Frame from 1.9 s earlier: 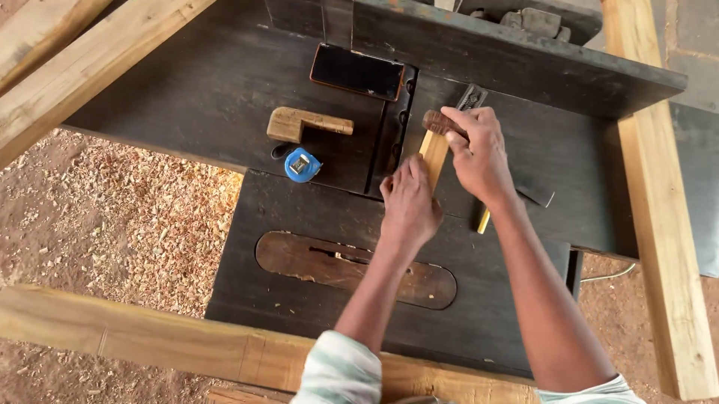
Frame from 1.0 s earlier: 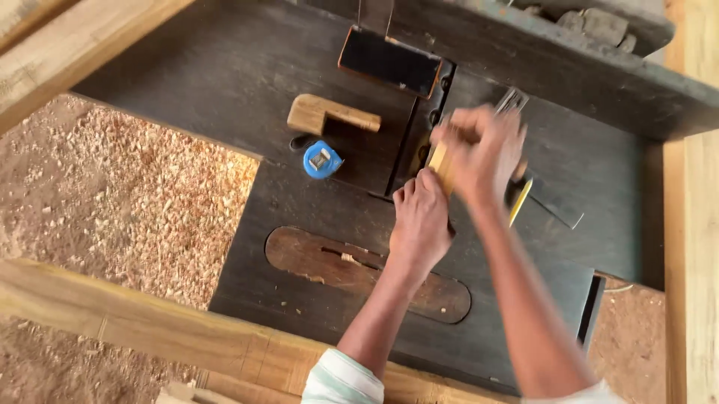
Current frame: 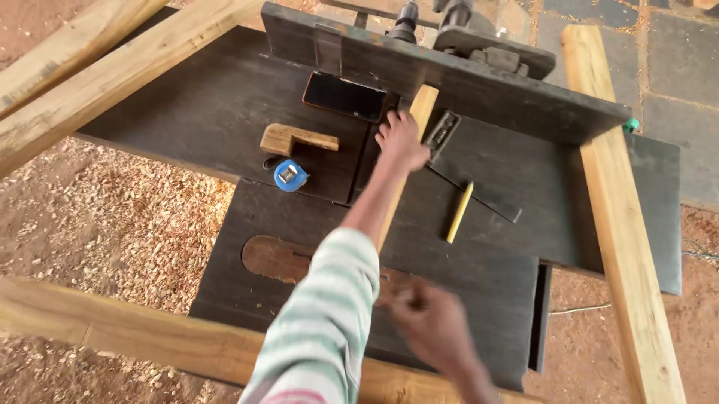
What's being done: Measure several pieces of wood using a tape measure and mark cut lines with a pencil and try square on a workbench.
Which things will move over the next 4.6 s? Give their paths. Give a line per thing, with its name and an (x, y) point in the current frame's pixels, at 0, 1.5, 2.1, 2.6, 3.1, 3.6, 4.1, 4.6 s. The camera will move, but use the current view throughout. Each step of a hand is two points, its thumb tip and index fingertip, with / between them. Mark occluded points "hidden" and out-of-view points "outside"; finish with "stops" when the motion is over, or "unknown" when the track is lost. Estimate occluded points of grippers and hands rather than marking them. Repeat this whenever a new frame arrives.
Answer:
wooden marking gauge: (411, 299) outside (349, 329) (476, 284) (487, 233) (448, 212) stops
shorter wooden plank: (390, 213) (354, 330) (362, 331) (343, 295) (278, 331) (250, 318) (278, 319) (282, 330)
longer wooden plank: (242, 355) (242, 355) (242, 355) (242, 355) (242, 355) (242, 355) (242, 355) (288, 355)
left hand: (420, 152)/(403, 118) (301, 363)/(338, 386) (314, 368)/(346, 394) outside outside (67, 332)/(87, 290) (268, 370)/(282, 299) outside/(281, 332)
right hand: (387, 293)/(395, 295) outside/(309, 392) (323, 315)/(348, 305) (455, 266)/(476, 258) (477, 230)/(485, 221) (425, 349)/(413, 300) (377, 392)/(403, 330) outside/(380, 366)

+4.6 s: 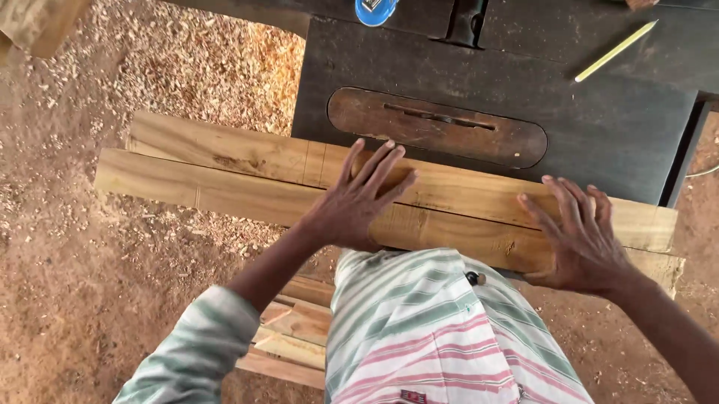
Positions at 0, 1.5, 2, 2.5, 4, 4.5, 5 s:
shorter wooden plank: (402, 182) (423, 152) (423, 152) (423, 152) (435, 129) (430, 129) (423, 150)
longer wooden plank: (384, 222) (392, 216) (412, 213) (375, 212) (370, 202) stops
left hand: (391, 263)/(417, 171) (135, 157)/(154, 161) (117, 184)/(159, 131) (154, 142)/(127, 165) (167, 61)/(160, 92) (177, 80)/(161, 70) (188, 82)/(162, 88)
right hand: (513, 283)/(523, 195) (673, 210)/(667, 235) unknown

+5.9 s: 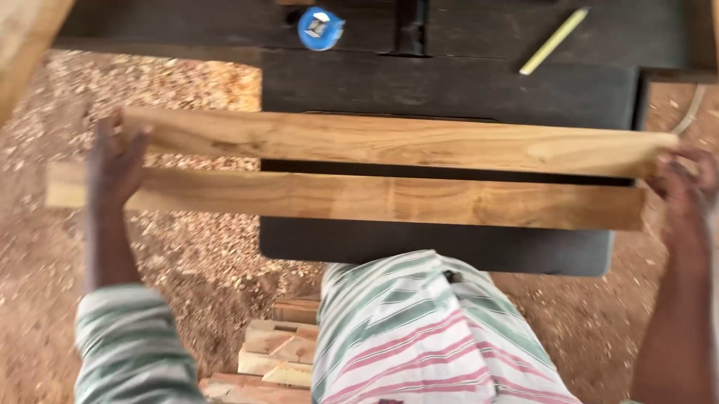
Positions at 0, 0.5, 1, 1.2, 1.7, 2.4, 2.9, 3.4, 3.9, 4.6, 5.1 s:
shorter wooden plank: (395, 143) (372, 150) (393, 143) stops
longer wooden plank: (348, 198) (348, 198) (358, 185) (368, 174) (355, 215) (351, 188) (351, 193) (342, 193) (345, 188) (363, 187) (348, 190)
left hand: (146, 133)/(119, 121) (147, 131)/(126, 130) (106, 151)/(106, 142) (146, 179)/(139, 154) (145, 202)/(154, 189) (179, 137)/(169, 169) (206, 145)/(198, 178) (197, 150)/(188, 185) (179, 161)/(177, 153) (159, 151)/(150, 157) (164, 153)/(156, 164)
right hand: (663, 165)/(677, 154) (670, 175)/(668, 165) (661, 172)/(665, 162) (653, 180)/(652, 186) (664, 246)/(644, 239) (644, 220)/(650, 212) (638, 203)/(647, 196) (639, 186)/(647, 182) (650, 204)/(637, 199) (620, 192)/(606, 192) (628, 193)/(615, 195)

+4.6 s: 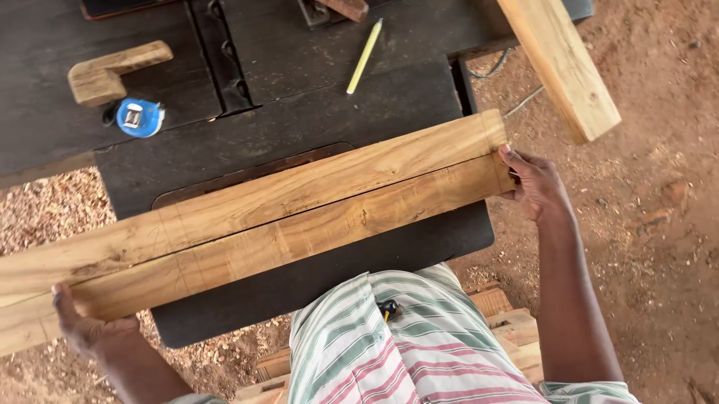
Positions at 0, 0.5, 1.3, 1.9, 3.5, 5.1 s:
longer wooden plank: (242, 252) (237, 256) (248, 251) (238, 237) (270, 235) (270, 206)
black smartphone: (126, 4) (126, 4) hidden hidden (162, 8) hidden
left hand: (64, 280)/(62, 288) (71, 280)/(73, 291) (69, 276)/(73, 289) (60, 266)/(63, 269) (78, 256)/(99, 257) (89, 225)/(101, 269)
right hand: (505, 150)/(499, 152) (512, 148)/(508, 152) (512, 146)/(509, 152) (514, 130)/(511, 135) (195, 39)/outside (558, 50)/(559, 40)

